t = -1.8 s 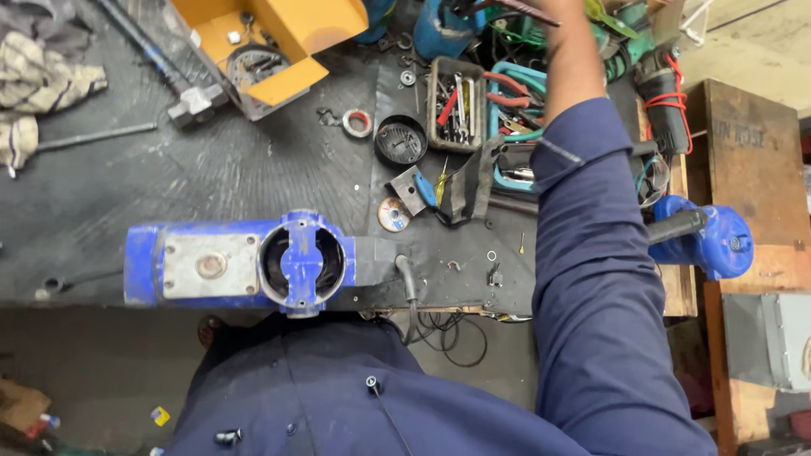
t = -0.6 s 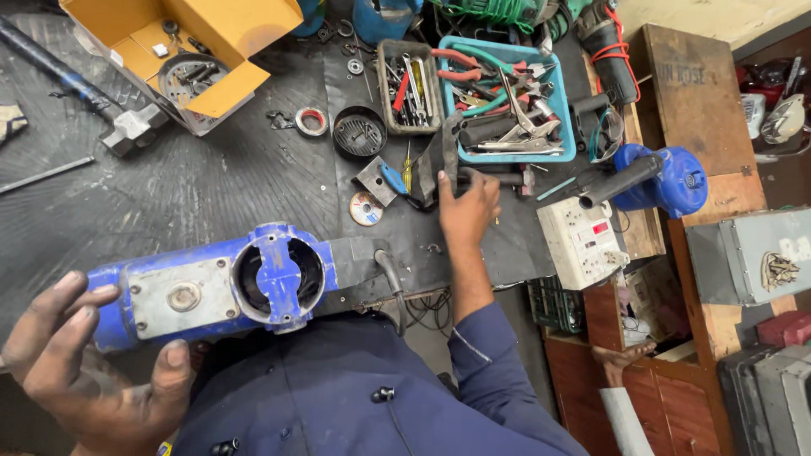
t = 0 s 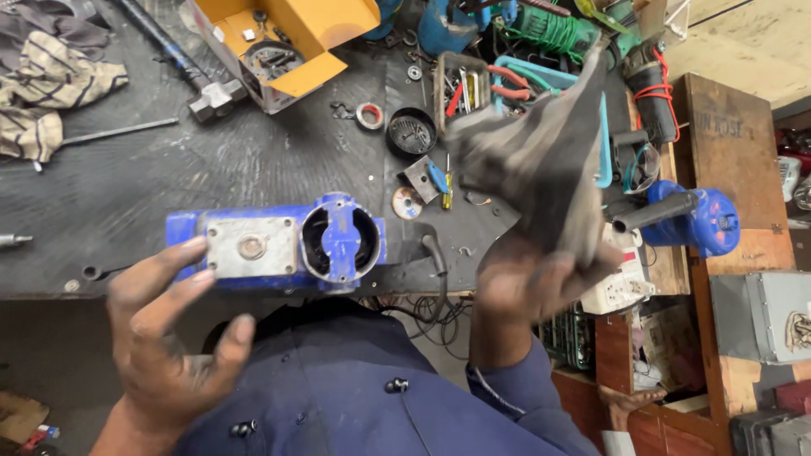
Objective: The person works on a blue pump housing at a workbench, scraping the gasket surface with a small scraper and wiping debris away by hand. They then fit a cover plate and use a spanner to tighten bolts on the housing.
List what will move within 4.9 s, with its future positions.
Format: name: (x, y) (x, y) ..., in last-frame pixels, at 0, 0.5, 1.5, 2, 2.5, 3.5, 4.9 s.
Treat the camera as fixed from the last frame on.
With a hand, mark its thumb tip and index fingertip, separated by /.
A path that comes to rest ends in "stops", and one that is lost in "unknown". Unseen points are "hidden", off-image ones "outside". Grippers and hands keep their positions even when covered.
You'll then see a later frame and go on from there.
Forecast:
dark grey striped rag: (539, 158) (183, 336) (536, 241) (524, 206) stops
blue T-handle hex key: (437, 177) (437, 177) (437, 177) (437, 168) (337, 212) (177, 201) (148, 183)
blue pump housing with metal cover plate: (289, 247) (289, 247) (289, 247) (289, 247) (289, 247) (304, 229) (306, 231)
left hand: (250, 317)/(198, 275) (48, 450)/(242, 331) (63, 356)/(45, 318) (25, 400)/(40, 276) (298, 265)/(291, 188) (179, 226)/(188, 174) (183, 136)/(193, 209)
right hand: (561, 250)/(579, 231) outside/(153, 376) (531, 231)/(547, 236) (422, 186)/(437, 150) (367, 213)/(373, 188) (460, 210)/(396, 201) (459, 197)/(391, 187)

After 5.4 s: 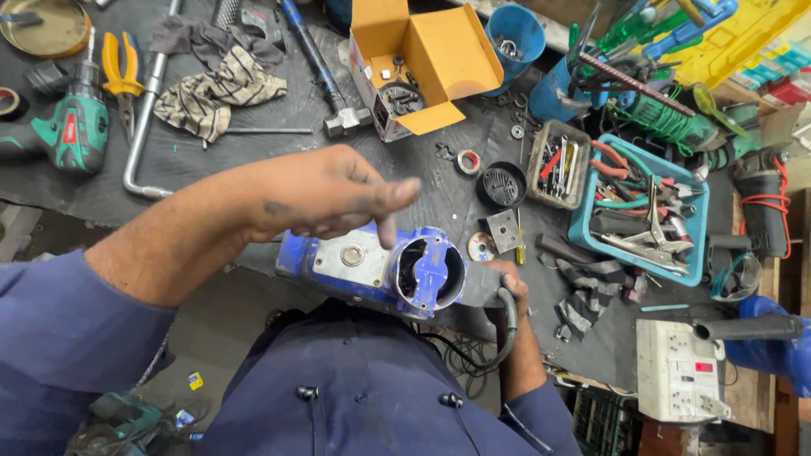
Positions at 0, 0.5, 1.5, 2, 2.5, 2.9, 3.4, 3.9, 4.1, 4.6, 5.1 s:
blue T-handle hex key: hidden hidden (308, 208) (293, 245) (296, 215) (304, 196) (285, 199) (287, 211) (292, 212) (286, 195) (286, 200)
blue pump housing with metal cover plate: (383, 267) (381, 260) (382, 260) (386, 262) (362, 261) (369, 259) (360, 258) (372, 255) stops
left hand: (405, 189)/(380, 242) (327, 121)/(335, 178) (316, 176)/(291, 201) (299, 261)/(326, 220) (318, 248)/(324, 210) (323, 271)/(315, 216) (316, 258)/(318, 209) (324, 262)/(323, 212) stops
right hand: (508, 267)/(457, 265) (507, 285)/(459, 281) (517, 269)/(481, 254) (523, 271)/(485, 256) (519, 286)/(519, 266) (261, 249)/(325, 205) (294, 218)/(345, 204) (351, 221)/(356, 172) (338, 240)/(363, 184) (315, 228)/(382, 175) (333, 218)/(384, 166)

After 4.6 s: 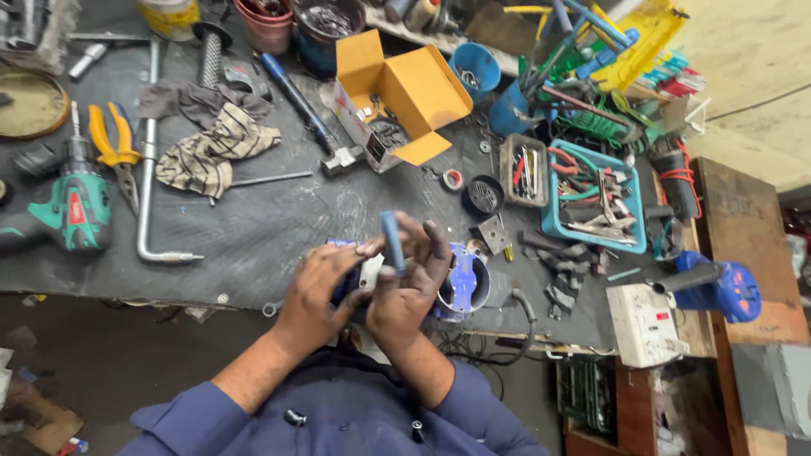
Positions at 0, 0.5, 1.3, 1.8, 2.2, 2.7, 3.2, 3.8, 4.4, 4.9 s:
right hand: (389, 263)/(425, 210) (401, 252)/(423, 202) (402, 239)/(364, 241) (410, 205)/(383, 207) (422, 238)/(399, 203) (409, 238)/(410, 203) (425, 225)/(399, 185) (428, 228)/(412, 182) (377, 243)/(434, 201) (426, 226)/(416, 190)

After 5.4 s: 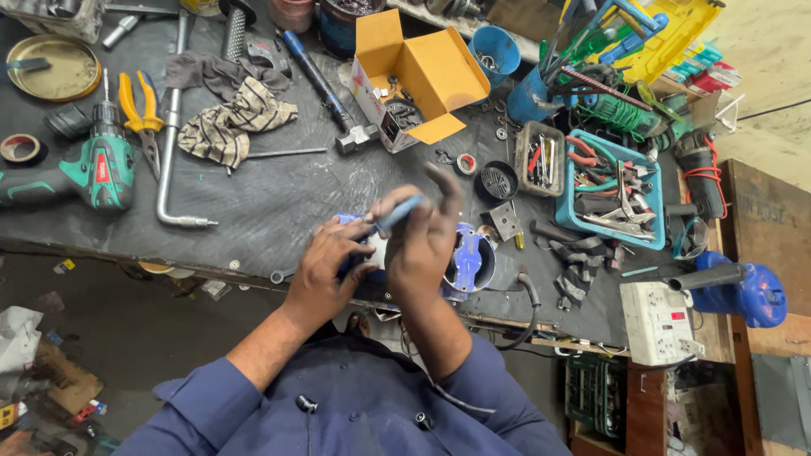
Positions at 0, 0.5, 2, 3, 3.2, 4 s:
blue T-handle hex key: (398, 213) (394, 223) (349, 242) hidden hidden hidden
left hand: (380, 262)/(374, 242) (380, 263)/(375, 242) (375, 245)/(374, 221) (348, 239)/(359, 219) (315, 281)/(317, 267) (294, 277)/(292, 257)
right hand: (421, 201)/(427, 168) (418, 216)/(429, 182) (372, 249)/(380, 223) (423, 231)/(429, 210) (399, 262)/(398, 235) (370, 286)/(358, 250)

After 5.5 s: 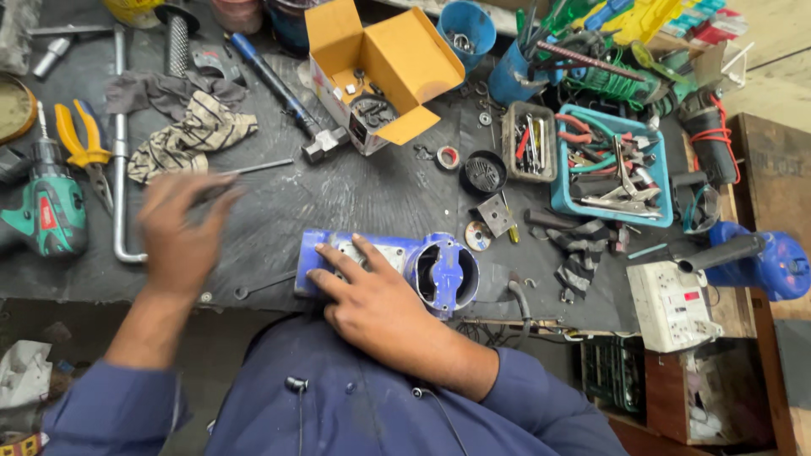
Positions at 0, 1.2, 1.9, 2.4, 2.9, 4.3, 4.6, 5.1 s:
blue T-handle hex key: hidden (366, 308) (420, 307) hidden hidden (409, 316) (428, 281) (417, 284)
left hand: (253, 182)/(241, 167) (340, 315)/(371, 288) (393, 313)/(422, 290) (432, 346)/(428, 302) (435, 286)/(405, 292) (401, 302)/(405, 288) (408, 296)/(403, 286) (396, 299)/(396, 282)
right hand: (334, 319)/(345, 313) (411, 303)/(437, 217) (414, 317)/(429, 228) (428, 323)/(448, 219) (428, 320)/(451, 233) (424, 320)/(407, 287) (401, 309)/(409, 285) (404, 320)/(469, 260)

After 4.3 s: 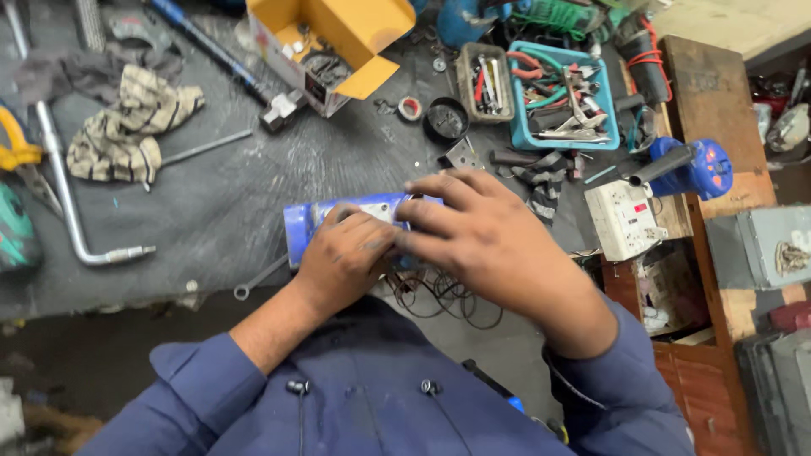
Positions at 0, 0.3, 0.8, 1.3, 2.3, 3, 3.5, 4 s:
blue T-handle hex key: (405, 257) (418, 222) (406, 228) (410, 224) (411, 231) (408, 215) (415, 234) (420, 226)
right hand: (423, 255)/(403, 226) (399, 249)/(404, 225) (405, 258)/(456, 191) (444, 237)/(435, 196) (436, 213)/(388, 193) (418, 231)/(438, 163) (434, 213)/(401, 176) (446, 210)/(403, 164)

